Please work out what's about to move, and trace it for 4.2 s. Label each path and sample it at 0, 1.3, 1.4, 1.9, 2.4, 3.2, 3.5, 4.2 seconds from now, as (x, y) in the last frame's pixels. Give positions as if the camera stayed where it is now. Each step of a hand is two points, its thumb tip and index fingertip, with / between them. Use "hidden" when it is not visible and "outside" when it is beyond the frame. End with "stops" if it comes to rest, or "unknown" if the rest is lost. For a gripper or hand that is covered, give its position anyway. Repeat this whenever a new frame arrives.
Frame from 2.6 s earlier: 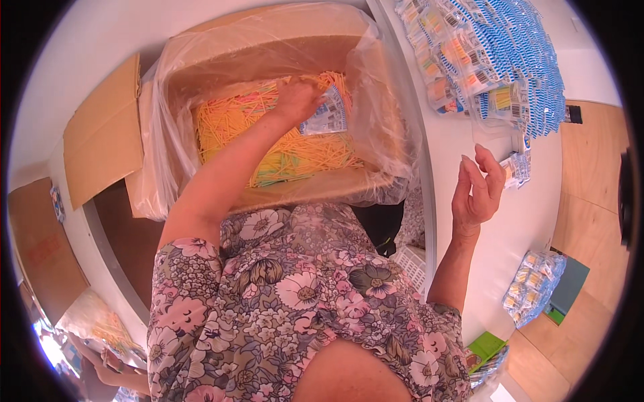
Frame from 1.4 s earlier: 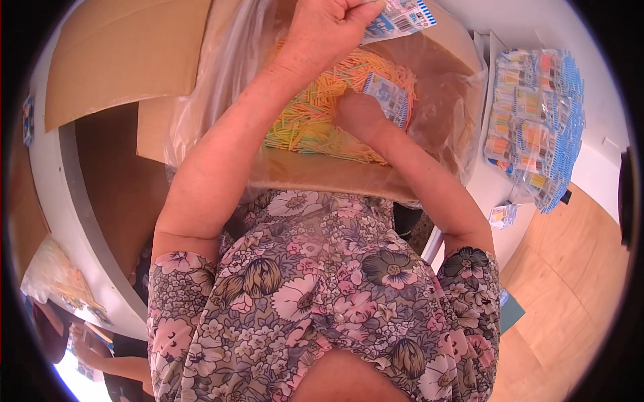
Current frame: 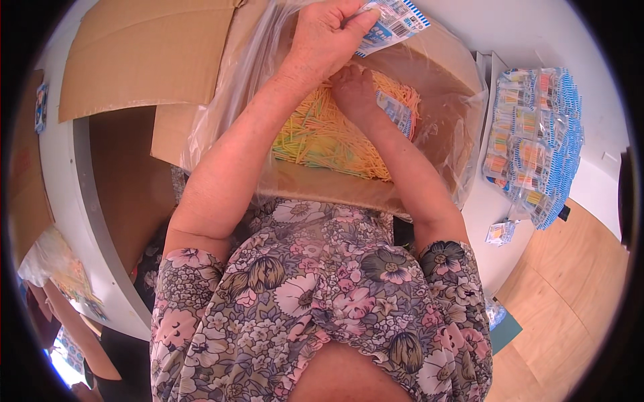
blue-striped plastic packet: (390, 25) (384, 20) (382, 20) (396, 34) (420, 168) (426, 211) (423, 212) (441, 177)
bunch of orange and pink sticks: hidden (345, 81) (351, 93) (381, 63) (443, 120) (443, 167) (441, 170) (463, 177)
left hand: (372, 17)/(385, 18) (365, 12)/(372, 10) (365, 11)/(372, 9) (372, 23)/(383, 27) (403, 143)/(399, 146) (416, 189)/(417, 186) (408, 185)/(411, 181) (408, 156)/(416, 156)
right hand: (340, 86)/(340, 74) (339, 88)/(345, 81) (347, 81)/(350, 80) (371, 51)/(371, 63) (452, 94)/(435, 103) (434, 155)/(431, 152) (429, 156)/(431, 163) (468, 155)/(466, 166)

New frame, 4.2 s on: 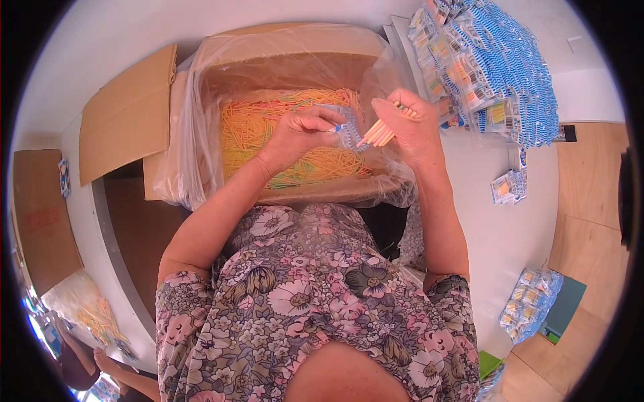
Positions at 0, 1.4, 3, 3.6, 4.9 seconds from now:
blue-striped plastic packet: (345, 134) (350, 137) (512, 190) (500, 194) (500, 194)
blue-striped plastic packet: hidden hidden (341, 125) (353, 115) (244, 77)
bunch of orange and pink sticks: (383, 128) (347, 141) hidden hidden hidden
left hand: (334, 138)/(340, 134) (337, 133)/(345, 133) (332, 123)/(333, 108) (346, 110)/(352, 109) (234, 73)/(243, 73)
right hand: (374, 104)/(381, 116) (387, 108)/(374, 114) (512, 188)/(523, 186) (400, 152)/(407, 136) (279, 120)/(279, 120)

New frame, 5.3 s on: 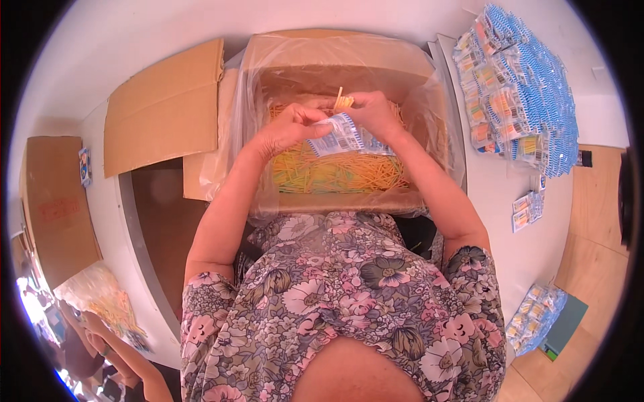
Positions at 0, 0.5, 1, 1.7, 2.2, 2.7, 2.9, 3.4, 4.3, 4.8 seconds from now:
blue-striped plastic packet: (335, 136) (346, 151) (349, 148) (349, 124) (348, 126) (349, 122) (347, 127) (343, 127) (329, 84) (358, 143)
bunch of yellow sticks: (343, 103) (340, 111) (347, 107) (384, 163) (375, 117) (364, 113) (356, 117) (341, 134) (326, 94) hidden
left hand: (333, 134)/(340, 132) (340, 141)/(342, 140) (342, 137)/(342, 135) (338, 127)/(343, 120) (340, 132)/(345, 126) (338, 129)/(346, 125) (337, 127)/(345, 122) (335, 125)/(342, 124) (316, 87)/(325, 84) (341, 131)/(349, 127)
right hand: (337, 109)/(338, 113) (342, 115)/(338, 94) (336, 101)/(347, 104) (372, 156)/(381, 159) (369, 98)/(379, 108) (353, 98)/(366, 105) (344, 102)/(354, 107) (360, 104)/(353, 110) (333, 131)/(336, 126) (370, 135)/(376, 139)

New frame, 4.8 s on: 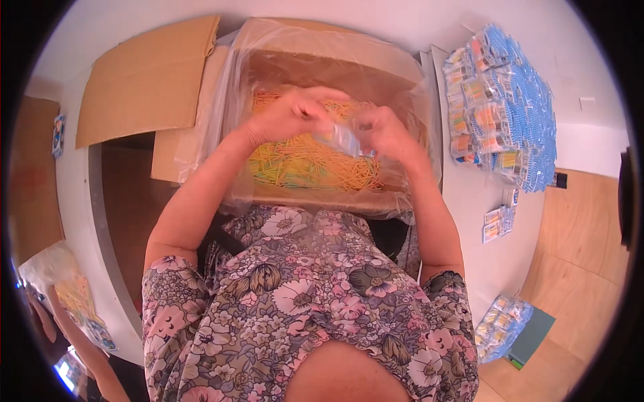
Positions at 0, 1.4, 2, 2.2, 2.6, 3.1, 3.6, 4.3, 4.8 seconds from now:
blue-striped plastic packet: (340, 138) (360, 172) (363, 137) (363, 138) (364, 130) (366, 129) (363, 127) (364, 137) (384, 136)
small bunch of orange-yellow sticks: hidden (366, 127) (389, 169) (404, 145) (409, 131) (392, 127) (376, 124) hidden hidden
left hand: (325, 123)/(333, 121) (355, 156)/(357, 154) (350, 134)/(358, 128) (350, 136)/(357, 131) (350, 133)/(358, 127) (352, 130)/(359, 125) (352, 130)/(359, 128) (347, 131)/(355, 131) (371, 142)/(376, 140)
right hand: (352, 132)/(357, 137) (354, 129)/(360, 131) (385, 165)/(390, 168) (409, 130)/(412, 139) (408, 118)/(412, 126) (386, 119)/(395, 122) (379, 122)/(382, 113) (381, 122)/(386, 121) (397, 143)/(407, 119)

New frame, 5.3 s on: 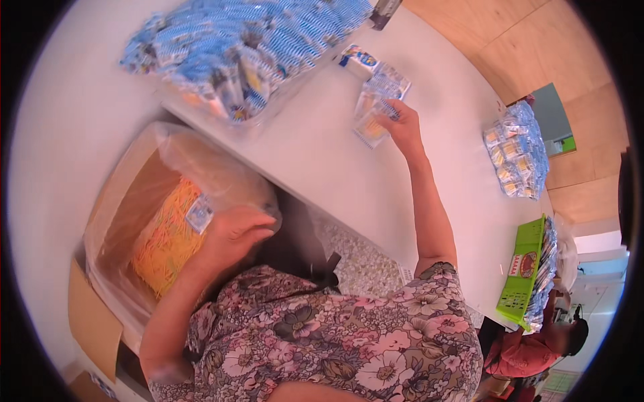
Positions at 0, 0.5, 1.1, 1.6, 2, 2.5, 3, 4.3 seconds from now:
blue-striped plastic packet: (368, 114) (368, 111) (356, 122) (346, 136) (350, 142) (349, 151) (257, 61) hidden
blue-striped plastic packet: (375, 119) (369, 115) (355, 124) (346, 138) (350, 144) (349, 154) (258, 63) hidden
blue-striped filled packets: hidden (371, 113) (357, 119) (347, 132) (351, 138) (351, 148) (257, 57) hidden
left hand: (266, 232)/(268, 219) (328, 177)/(332, 158) (356, 141)/(351, 114) (348, 158)/(337, 125) (347, 164)/(339, 134) (332, 172)/(333, 136) (217, 100)/(225, 87) (194, 206)/(186, 198)
right hand: (374, 118)/(375, 106) (378, 111)/(385, 106) (375, 141)/(385, 113) (356, 155)/(365, 121) (350, 158)/(369, 114) (348, 162)/(350, 150) (249, 82)/(277, 65) (266, 147)/(257, 132)

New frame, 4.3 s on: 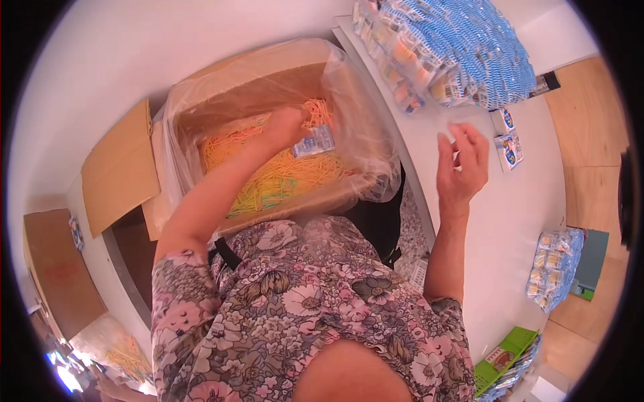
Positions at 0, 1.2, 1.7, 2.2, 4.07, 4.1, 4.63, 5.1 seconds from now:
blue-striped plastic packet: (314, 142) (313, 128) (256, 115) (195, 102) (284, 132) stops
bunch of yellow sticks: hidden hidden hidden hidden (336, 160) (335, 157) (322, 147) (328, 155)
left hand: (309, 130)/(306, 119) (304, 126)/(304, 122) (250, 116)/(254, 114) (197, 96)/(204, 88) (278, 134)/(282, 133) (278, 135)/(282, 134) (282, 139)/(289, 136) (277, 134)/(279, 132)
right hand: (443, 136)/(452, 123) (399, 159)/(402, 149) (269, 125)/(273, 120) (234, 210)/(236, 209) (320, 159)/(324, 156) (317, 156)/(321, 153) (304, 140)/(303, 134) (308, 143)/(319, 147)

